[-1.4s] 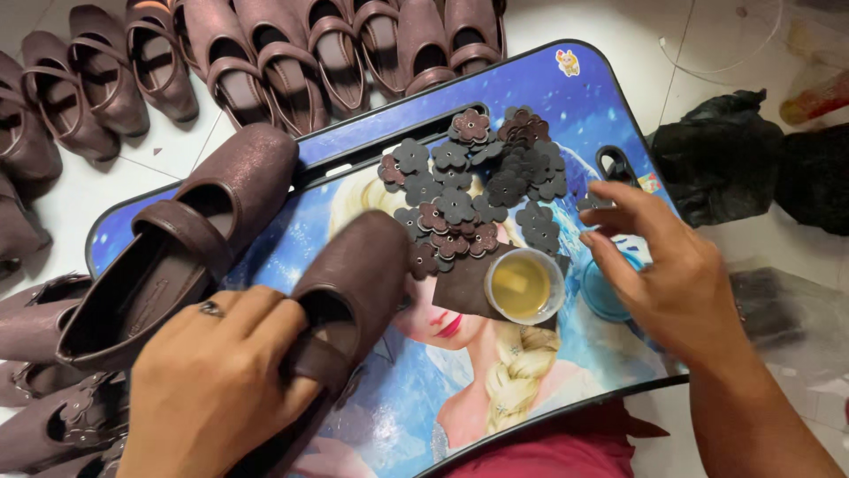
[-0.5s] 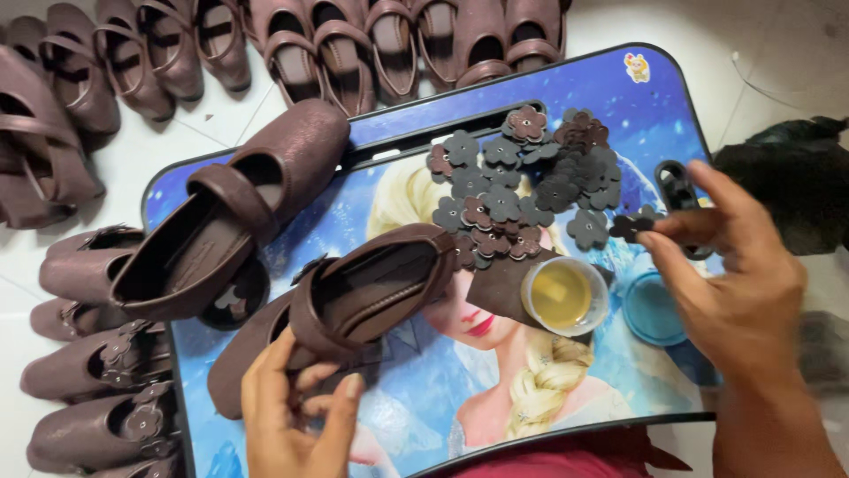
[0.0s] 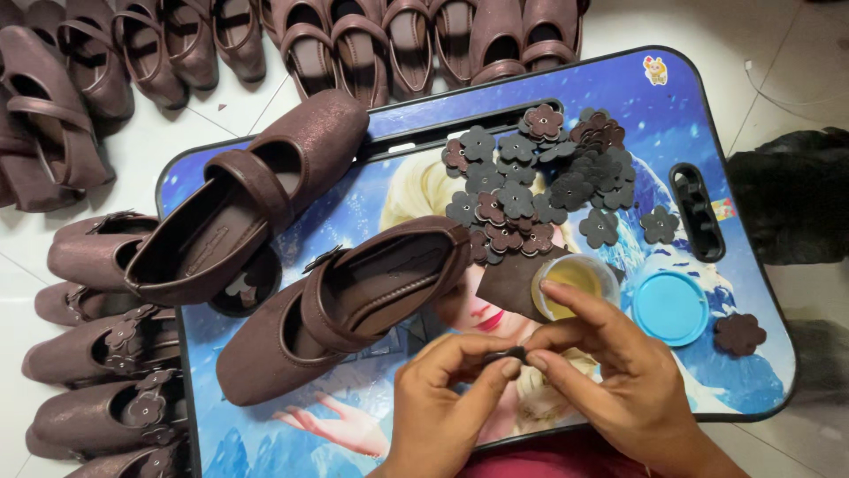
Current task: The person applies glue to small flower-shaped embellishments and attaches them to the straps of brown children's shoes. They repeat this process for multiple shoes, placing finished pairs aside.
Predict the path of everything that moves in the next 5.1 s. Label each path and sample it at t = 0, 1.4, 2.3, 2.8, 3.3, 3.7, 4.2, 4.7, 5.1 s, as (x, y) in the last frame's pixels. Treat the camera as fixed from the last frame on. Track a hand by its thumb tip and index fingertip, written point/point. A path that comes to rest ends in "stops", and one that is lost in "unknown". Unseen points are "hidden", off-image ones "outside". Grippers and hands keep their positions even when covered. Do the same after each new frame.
brown strap shoe: (342, 312) (342, 312) (342, 312) (342, 312) (342, 312) (342, 312) (341, 305) (326, 346) (318, 333)
small flower embellishment: (508, 355) (474, 341) (504, 368) (498, 374) (492, 367) (492, 389) (440, 349) (423, 360) (422, 337)
left hand: (508, 372)/(494, 335) (457, 345)/(456, 309) (481, 370)/(477, 317) (475, 370)/(473, 317) (467, 365)/(465, 315) (472, 375)/(479, 326) (379, 349)/(349, 339) (383, 373)/(373, 355) (388, 366)/(372, 332)
right hand: (546, 358)/(558, 284) (610, 448)/(601, 396) (545, 393)/(521, 362) (542, 394)/(518, 361) (549, 409)/(528, 390) (515, 387)/(527, 374) (478, 348)/(465, 284) (463, 351)/(434, 283) (455, 333)/(443, 266)

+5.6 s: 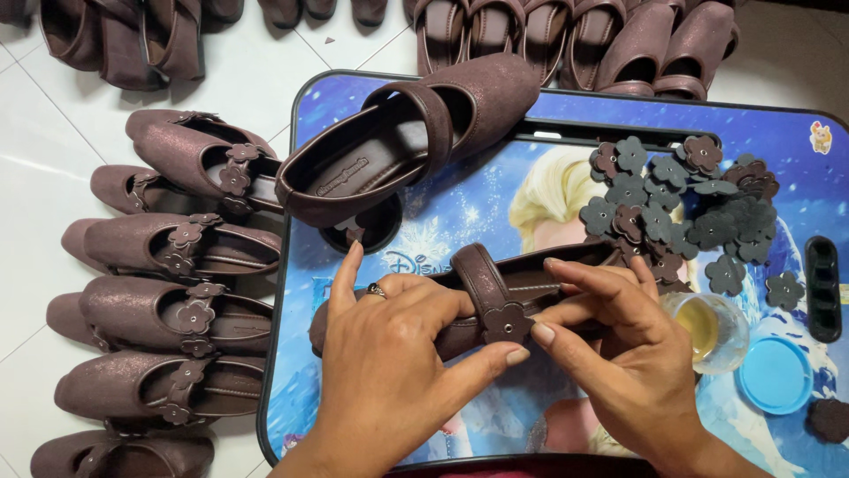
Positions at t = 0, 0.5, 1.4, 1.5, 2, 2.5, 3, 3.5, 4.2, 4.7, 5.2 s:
brown strap shoe: (471, 297) (469, 298) (480, 354) (482, 354) (481, 351) (486, 353) (497, 352) (446, 335) (437, 300) stops
small flower embellishment: (508, 325) (503, 327) (493, 410) (495, 411) (491, 407) (496, 409) (485, 418) (476, 389) (464, 352) stops
small flower embellishment: (726, 275) (726, 275) (726, 275) (726, 275) (726, 275) (726, 275) (726, 275) (726, 275) (716, 290) (593, 412) (518, 371)
left hand: (517, 361)/(480, 318) (508, 344)/(476, 329) (486, 406)/(473, 391) (486, 404)/(475, 390) (482, 401)/(472, 394) (488, 407)/(472, 387) (450, 412)/(431, 399) (441, 406)/(430, 383) (459, 407)/(462, 380) (543, 411)/(549, 394) (504, 375)/(507, 353)
right hand: (544, 335)/(554, 269) (538, 336)/(548, 270) (512, 424)/(539, 341) (508, 410)/(537, 335) (502, 408)/(532, 334) (504, 412)/(551, 328) (484, 413)/(500, 346) (715, 366)/(825, 324) (681, 302)/(774, 223) (602, 429)/(667, 367) (607, 377)/(651, 331)

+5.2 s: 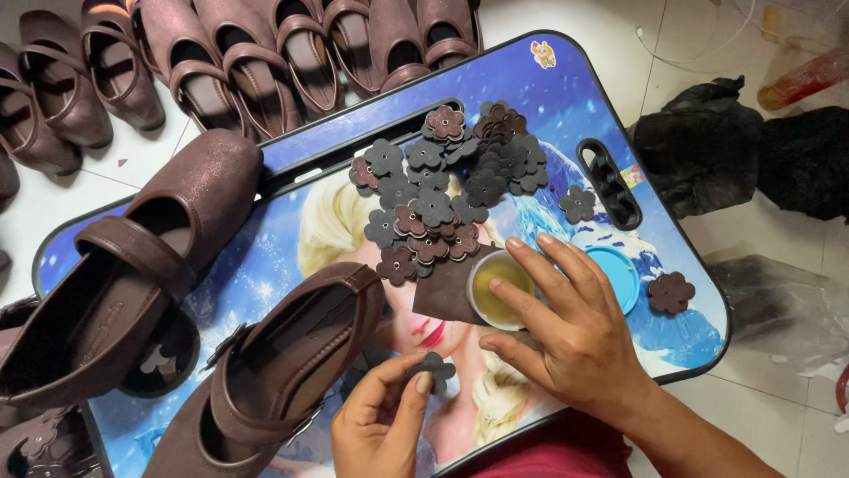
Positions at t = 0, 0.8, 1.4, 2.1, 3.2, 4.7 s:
brown strap shoe: (263, 378) (263, 378) (263, 378) (263, 378) (277, 375) (274, 361)
small flower embellishment: (305, 420) (305, 420) (305, 420) (305, 420) (325, 409) (312, 382)
small flower embellishment: (432, 372) (438, 357) (447, 358) (452, 366) (348, 386) (320, 316)
left hand: (424, 382)/(420, 359) (423, 370)/(408, 325) (425, 371)/(409, 322) (428, 369)/(413, 319) (291, 418)/(256, 370) (296, 346)/(242, 283)
right hand: (488, 344)/(500, 285) (524, 434)/(515, 395) (476, 388)/(444, 363) (487, 394)/(459, 367) (375, 383)/(295, 315) (323, 315)/(238, 229)

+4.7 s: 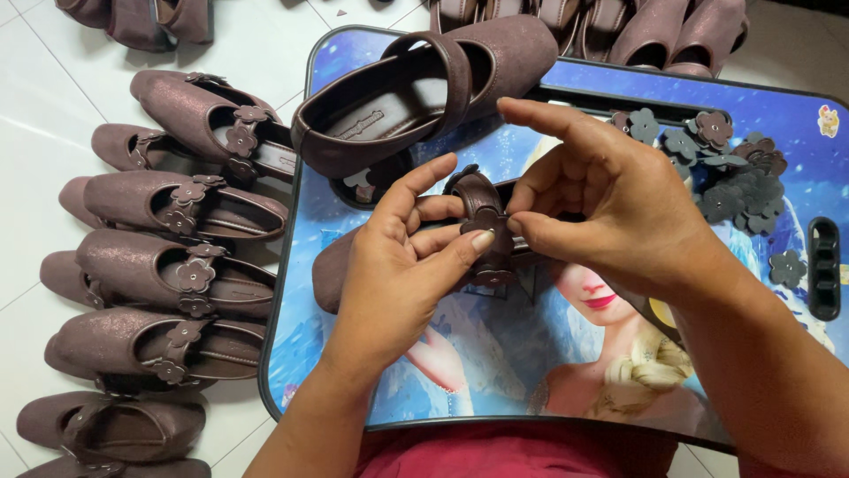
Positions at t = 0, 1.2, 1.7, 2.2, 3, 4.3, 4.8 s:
brown strap shoe: (458, 242) (466, 254) (463, 252) (462, 253) (463, 251) (406, 265) (439, 256)
small flower embellishment: (494, 278) (494, 304) (492, 304) (484, 300) (487, 303) (399, 330) (413, 326)
small flower embellishment: (487, 232) (486, 266) (470, 272) (472, 269) (470, 276) (376, 297) (416, 290)
left hand: (478, 241)/(451, 162) (479, 283)/(456, 213) (482, 288)/(457, 205) (480, 284)/(458, 197) (489, 330)/(437, 209) (361, 306)/(302, 222) (497, 368)/(519, 337)
right hand: (519, 229)/(504, 112) (502, 277)/(506, 175) (522, 314)/(561, 208) (500, 313)/(533, 241) (556, 315)/(586, 259) (695, 232)/(702, 161) (736, 234)/(773, 185)

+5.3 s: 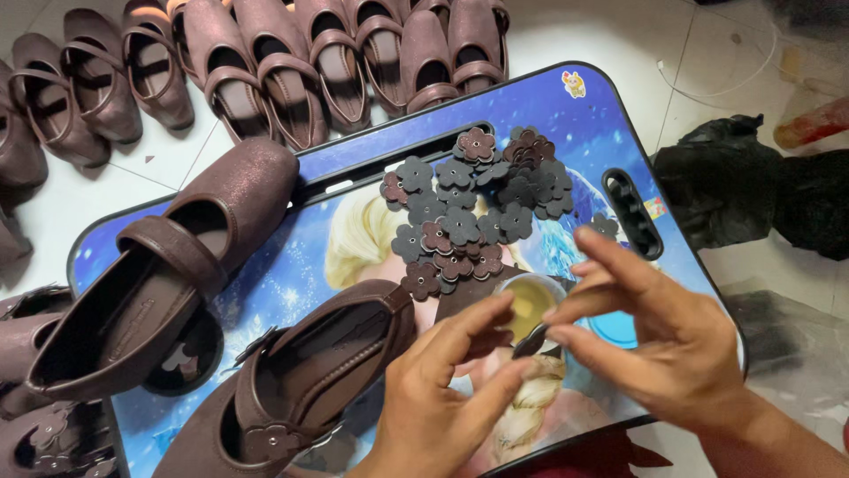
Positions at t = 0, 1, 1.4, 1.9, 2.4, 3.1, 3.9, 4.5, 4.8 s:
small flower embellishment: (532, 340) (482, 358) (496, 365) (502, 373) (495, 367) stops
left hand: (512, 359)/(498, 314) (472, 377)/(474, 337) (477, 379)/(477, 324) (477, 386)/(464, 312) (473, 380)/(451, 306) (473, 380)/(451, 305) (470, 378)/(454, 304) (474, 379)/(457, 304) (473, 375)/(451, 301)
right hand: (563, 326)/(590, 223) (532, 407)/(557, 356) (536, 391)/(512, 364) (528, 391)/(502, 363) (537, 389)/(513, 365) (551, 394)/(526, 369) (531, 372)/(548, 334) (542, 394)/(522, 364) (537, 419)/(507, 391)

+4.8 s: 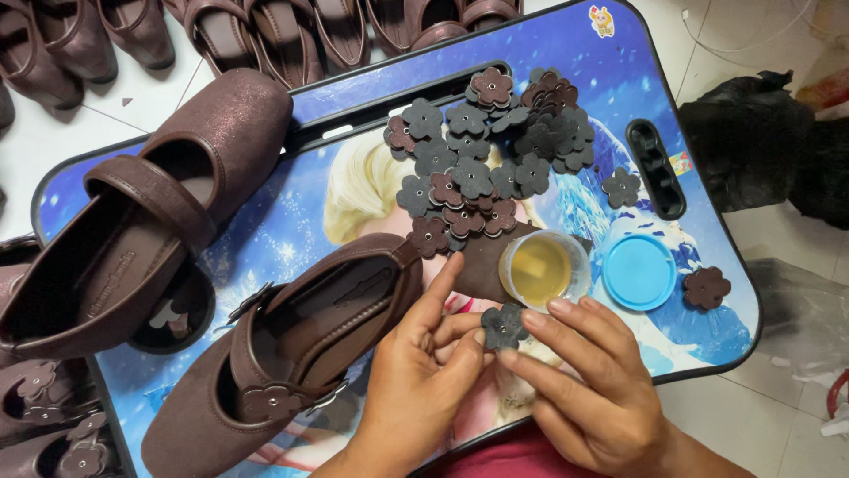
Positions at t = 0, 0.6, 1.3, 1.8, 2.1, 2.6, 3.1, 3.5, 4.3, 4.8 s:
brown strap shoe: (281, 355) (281, 355) (316, 336) (319, 375) (327, 385) (322, 393) (333, 382) (342, 379) (351, 375) (352, 373)
small flower embellishment: (326, 396) (326, 396) (347, 385) (363, 429) (376, 440) (376, 438) (399, 424) (403, 426) (412, 425) (405, 430)
small flower embellishment: (272, 402) (272, 402) (307, 380) (332, 436) hidden hidden hidden hidden hidden hidden
small flower embellishment: (504, 328) (545, 382) (408, 302) (419, 350) (409, 376) (395, 378) (395, 365) (402, 371) (410, 374) (411, 379)
left hand: (480, 338)/(457, 262) (513, 381)/(513, 288) (275, 305)/(226, 251) (338, 373)/(263, 314) (364, 383)/(276, 326) (364, 383)/(276, 327) (404, 383)/(293, 322) (406, 385)/(297, 325) (419, 389)/(318, 321) (411, 379)/(316, 317)
right hand: (545, 383)/(517, 355) (565, 368)/(585, 326) (439, 285)/(410, 190) (443, 326)/(401, 231) (424, 348)/(359, 256) (410, 355)/(334, 266) (418, 356)/(350, 266) (432, 368)/(383, 268) (437, 374)/(391, 276) (463, 395)/(423, 284)

